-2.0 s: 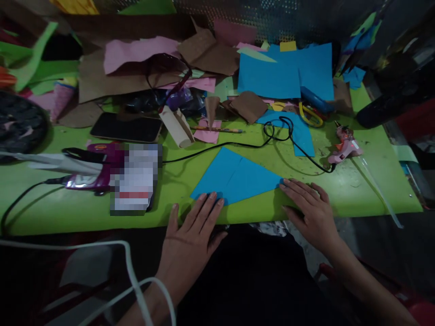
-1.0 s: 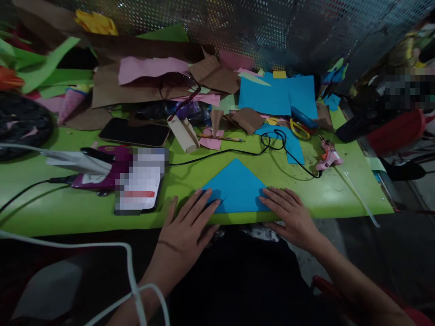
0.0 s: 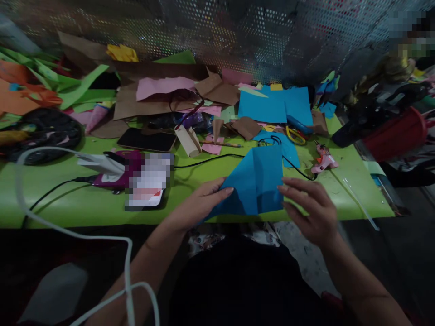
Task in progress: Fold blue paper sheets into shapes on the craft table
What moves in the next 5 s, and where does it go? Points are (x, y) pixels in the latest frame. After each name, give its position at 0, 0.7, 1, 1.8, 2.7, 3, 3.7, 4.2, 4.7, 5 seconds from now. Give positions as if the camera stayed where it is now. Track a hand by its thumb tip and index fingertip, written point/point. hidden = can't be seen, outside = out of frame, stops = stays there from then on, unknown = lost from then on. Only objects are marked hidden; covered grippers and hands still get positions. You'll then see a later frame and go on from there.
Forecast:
blue folded paper sheet: (254, 183) (248, 195) (246, 195) (240, 185) (241, 183) (241, 183) (242, 184) (248, 177) (260, 175) (253, 183)
left hand: (237, 188)/(241, 191) (235, 178)/(244, 167) (226, 209)/(238, 199) (218, 218)/(226, 212) (255, 226)/(259, 202) (255, 225)/(258, 201) (235, 197)/(238, 180) (246, 179)/(238, 180) (250, 182)/(248, 187) (250, 177)/(244, 185)
right hand: (286, 202)/(280, 188) (283, 196)/(262, 193) (283, 202)/(262, 196) (262, 186)/(263, 187) (273, 179)/(270, 165) (266, 210)/(256, 196) (266, 197)/(260, 193) (267, 185)/(271, 162) (269, 167)/(271, 158) (279, 171)/(283, 170)

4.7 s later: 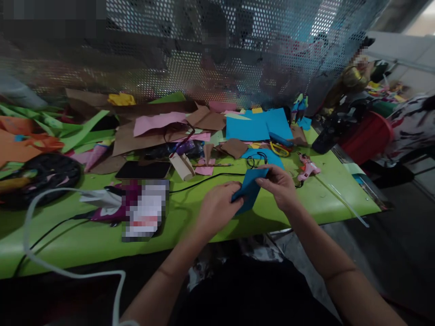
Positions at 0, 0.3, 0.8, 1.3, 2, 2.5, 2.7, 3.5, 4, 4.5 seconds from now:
blue folded paper sheet: (249, 189) (243, 197) (246, 202) (245, 206) (247, 205) (248, 210) (247, 211) (238, 203) (231, 201) (230, 202)
left hand: (241, 196)/(240, 202) (240, 192)/(235, 201) (237, 189)/(230, 199) (239, 192)/(236, 200) (253, 195)/(254, 200) (258, 196)/(253, 203) (249, 197)/(253, 203) (230, 197)/(235, 183) (262, 237)/(256, 208) (258, 237)/(255, 209)
right hand: (255, 181)/(256, 173) (264, 183)/(268, 182) (270, 185)/(267, 171) (266, 189)/(264, 180) (261, 196)/(262, 184) (268, 195)/(265, 188) (265, 195)/(265, 190) (258, 194)/(263, 197) (258, 195)/(262, 198) (263, 207)/(254, 201)

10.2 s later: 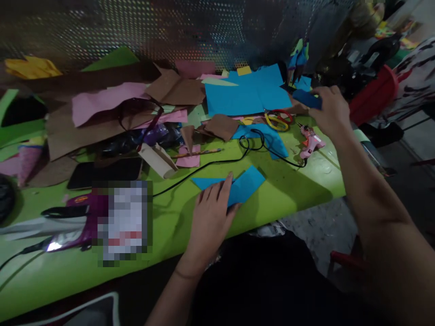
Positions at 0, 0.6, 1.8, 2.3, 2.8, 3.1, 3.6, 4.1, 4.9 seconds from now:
blue folded paper sheet: (235, 187) (239, 197) (240, 199) (240, 197) (235, 193) (233, 193) (234, 193) (234, 191) (239, 189)
blue utility knife: (307, 99) (297, 174) (297, 188) (303, 195) (303, 196) (303, 197) (299, 203) (296, 208) (289, 206)
left hand: (236, 201)/(231, 175) (239, 207)/(237, 180) (243, 211)/(250, 201) (240, 203)/(244, 187) (251, 216)/(262, 199) (260, 223)/(264, 199) (261, 223)/(265, 198) (265, 221)/(265, 195) (245, 212)/(250, 192)
right hand: (307, 107)/(307, 93) (302, 180)/(292, 168) (301, 191)/(290, 182) (307, 196)/(294, 188) (308, 198)/(293, 189) (308, 199)/(294, 190) (306, 207)/(292, 196) (302, 214)/(291, 201) (297, 212)/(286, 198)

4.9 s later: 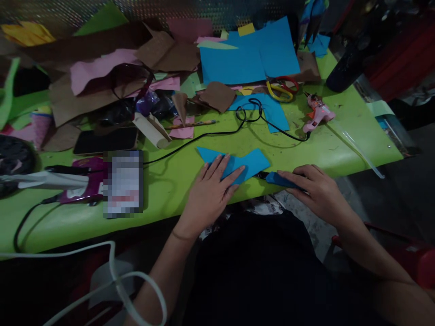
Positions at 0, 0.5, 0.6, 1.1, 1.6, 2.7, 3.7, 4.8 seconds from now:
blue folded paper sheet: (235, 165) (236, 166) (236, 167) (235, 164) (236, 165) (234, 163) (221, 137) (220, 152)
blue utility knife: (282, 180) (277, 185) (278, 185) (269, 184) (263, 189) (252, 75) (259, 81) (259, 81)
blue paper strip: hidden hidden hidden hidden hidden hidden (301, 187) (269, 209)
left hand: (236, 184)/(243, 165) (244, 188)/(245, 165) (245, 189)/(245, 164) (228, 181)/(235, 161) (223, 183)/(231, 164) (225, 170)/(217, 159) (203, 129)/(206, 136) (207, 157)/(210, 150)
right hand: (291, 187)/(280, 173) (284, 193)/(273, 178) (284, 193)/(272, 179) (276, 191)/(265, 177) (270, 196)/(257, 183) (251, 81)/(251, 70) (304, 183)/(302, 172) (246, 152)/(259, 151)

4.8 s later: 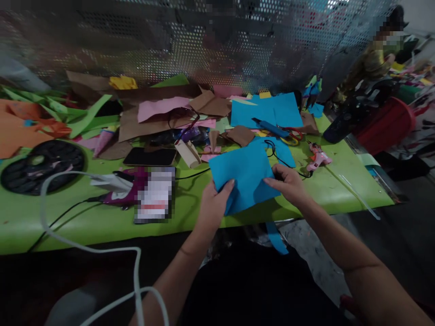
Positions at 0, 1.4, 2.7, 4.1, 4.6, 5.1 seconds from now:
blue folded paper sheet: (243, 177) (239, 189) (237, 183) stops
left hand: (235, 180)/(234, 175) (228, 213)/(238, 203) (222, 191)/(219, 190) (221, 189)/(220, 189) (221, 190)/(226, 183) (238, 210)/(243, 191)
right hand: (264, 179)/(274, 180) (268, 195)/(256, 196) (257, 181)/(252, 181) (255, 178)/(250, 178) stops

